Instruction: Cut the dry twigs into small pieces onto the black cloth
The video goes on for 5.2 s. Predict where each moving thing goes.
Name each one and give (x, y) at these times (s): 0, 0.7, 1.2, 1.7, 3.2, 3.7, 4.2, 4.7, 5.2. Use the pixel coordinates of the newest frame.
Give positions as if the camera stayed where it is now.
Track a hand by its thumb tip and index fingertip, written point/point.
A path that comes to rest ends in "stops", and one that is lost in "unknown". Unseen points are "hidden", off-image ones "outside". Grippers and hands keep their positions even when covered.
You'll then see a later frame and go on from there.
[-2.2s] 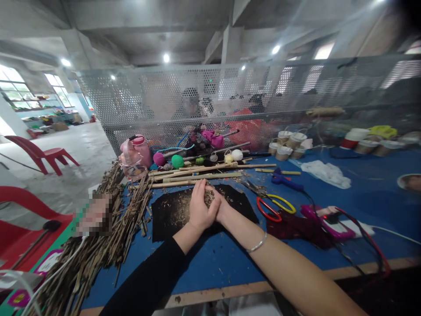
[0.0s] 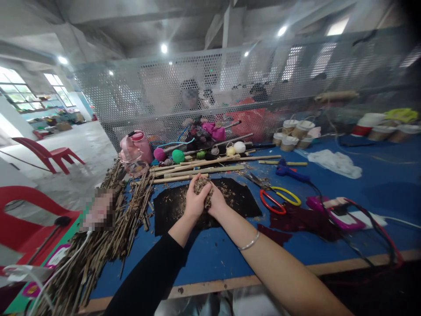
clump of chopped brown twig pieces: (203, 188) (196, 195) (193, 191) (196, 188) hidden hidden (196, 190) (193, 191) (195, 196)
left hand: (209, 185)/(202, 175) (193, 182)/(189, 181) (184, 184)/(190, 185) (190, 181)/(194, 181) (210, 188)/(213, 189) (204, 185)/(205, 189) unknown
right hand: (204, 180)/(200, 177) (206, 178)/(200, 176) (185, 187)/(183, 192) (191, 184)/(185, 184) (212, 177)/(200, 185) (207, 181)/(199, 186) (204, 180)/(194, 183) (199, 181)/(191, 179) (209, 195)/(211, 184)

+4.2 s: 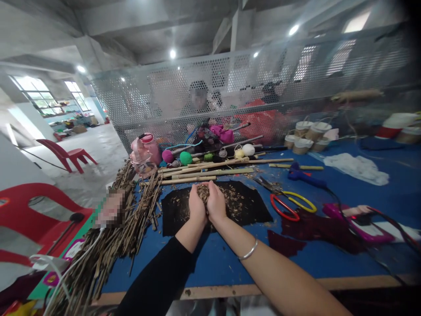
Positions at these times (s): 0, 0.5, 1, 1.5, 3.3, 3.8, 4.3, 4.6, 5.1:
clump of chopped brown twig pieces: (203, 192) (201, 193) (202, 198) (200, 198) (202, 199) (202, 199) (206, 202) (206, 203) (202, 199)
scissors with red and yellow handles: (280, 195) (280, 195) (280, 195) (280, 195) hidden (235, 204) (225, 205) (224, 204) (242, 194)
right hand: (212, 183)/(201, 185) (207, 184)/(198, 181) (217, 198)/(219, 187) (221, 207)/(219, 209) unknown

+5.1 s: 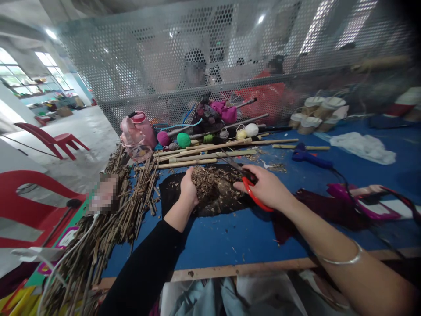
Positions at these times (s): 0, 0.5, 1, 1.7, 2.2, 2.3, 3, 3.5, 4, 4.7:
clump of chopped brown twig pieces: (203, 183) (195, 182) (203, 180) (217, 177) (188, 180) stops
scissors with red and yellow handles: (247, 176) (276, 178) (281, 179) stops
left hand: (194, 167)/(201, 169) (184, 167)/(190, 170) (232, 184)/(230, 184) (213, 166)/(215, 171) (179, 170)/(184, 170) stops
right hand: (238, 184)/(241, 170) (270, 182)/(272, 171) (237, 167)/(234, 164) (240, 177)/(230, 175) (218, 173)/(205, 172) (208, 174)/(198, 173) (211, 186)/(203, 177) (207, 182)/(202, 182) (214, 186)/(213, 182) (229, 181)/(222, 175)

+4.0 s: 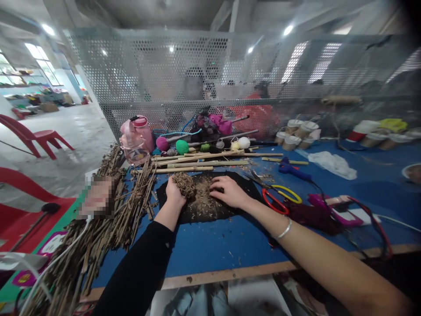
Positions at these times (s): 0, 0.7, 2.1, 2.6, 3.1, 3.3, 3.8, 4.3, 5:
right hand: (212, 192)/(210, 188) (225, 188)/(218, 181) (227, 197)/(225, 191) (225, 195)/(223, 197) (213, 186)/(208, 189) (212, 189)/(206, 184) (222, 191)/(217, 190) (217, 192)/(216, 196) (224, 188)/(217, 189)

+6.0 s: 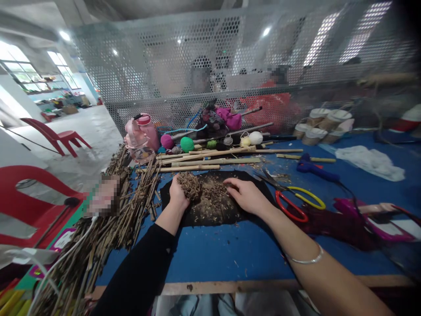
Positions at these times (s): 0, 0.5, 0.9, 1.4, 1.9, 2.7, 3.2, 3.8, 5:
clump of chopped brown twig pieces: (189, 186) (189, 186) (186, 186) (185, 187) (186, 188) (186, 188) (187, 188) (189, 189) (197, 193)
right hand: (229, 189)/(223, 184) (207, 192)/(204, 184) (216, 198)/(214, 198) (217, 195)/(215, 190) (222, 191)/(220, 193) (220, 188)/(216, 188) (222, 181)/(221, 183) (237, 200)/(240, 206) (251, 191)/(249, 190)

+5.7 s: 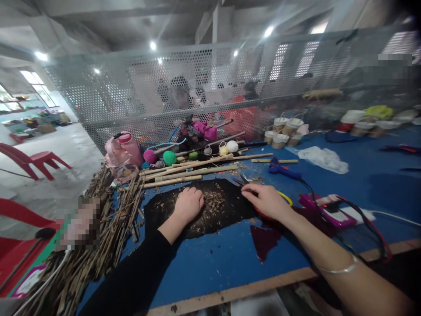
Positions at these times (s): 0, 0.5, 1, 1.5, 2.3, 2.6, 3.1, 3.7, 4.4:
scissors with red and yellow handles: (258, 187) (257, 193) (257, 191) (279, 185) (238, 212) (227, 209) (224, 212) (228, 211) (240, 202)
left hand: (202, 197)/(200, 201) (188, 175)/(192, 173) (209, 196)/(211, 195) (211, 196)/(210, 194) (208, 190)/(208, 191) (207, 193)/(211, 197) (211, 197)/(213, 201) (209, 196)/(211, 200) (216, 200)/(214, 205)
right hand: (243, 193)/(240, 195) (258, 198)/(258, 192) (257, 199)/(258, 186) (272, 198)/(264, 183) (230, 226)/(232, 206) (218, 225)/(220, 199) (215, 226)/(214, 204) (218, 222)/(220, 206) (237, 206)/(245, 215)

